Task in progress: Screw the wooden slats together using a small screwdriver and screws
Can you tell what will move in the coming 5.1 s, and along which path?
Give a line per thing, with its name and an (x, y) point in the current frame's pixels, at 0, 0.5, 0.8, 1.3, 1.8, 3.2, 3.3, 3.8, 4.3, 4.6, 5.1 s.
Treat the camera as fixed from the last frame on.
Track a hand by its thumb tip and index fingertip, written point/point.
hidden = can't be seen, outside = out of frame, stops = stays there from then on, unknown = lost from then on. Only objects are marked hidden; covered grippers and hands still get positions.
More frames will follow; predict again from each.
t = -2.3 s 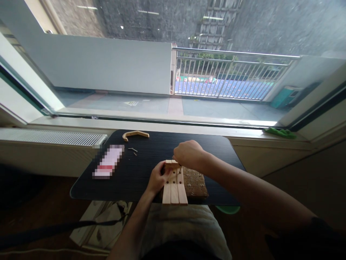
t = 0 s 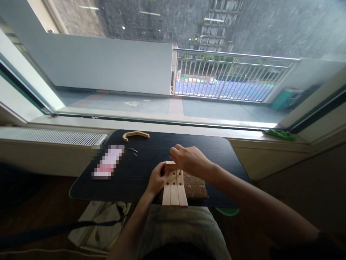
small screwdriver with dark handle: (175, 164) (175, 165) (175, 165) (176, 164) (184, 165) stops
right hand: (172, 156)/(173, 157) (172, 159)/(177, 162) (171, 156)/(177, 160) (176, 155)/(178, 157) (183, 164)/(181, 159) (182, 166)/(181, 164) (182, 166)/(181, 164) (181, 166)/(182, 163) (179, 166)/(182, 162) stops

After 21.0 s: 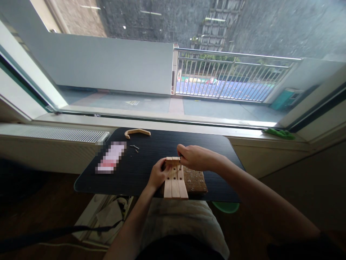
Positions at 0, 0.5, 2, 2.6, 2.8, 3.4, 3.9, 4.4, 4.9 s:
right hand: (176, 159)/(180, 157) (177, 159)/(179, 158) (179, 158)/(183, 156) (180, 160)/(181, 161) (176, 159)/(179, 161) (175, 156)/(179, 158) (181, 161)/(177, 159) (184, 163)/(177, 164) (184, 161)/(177, 161)

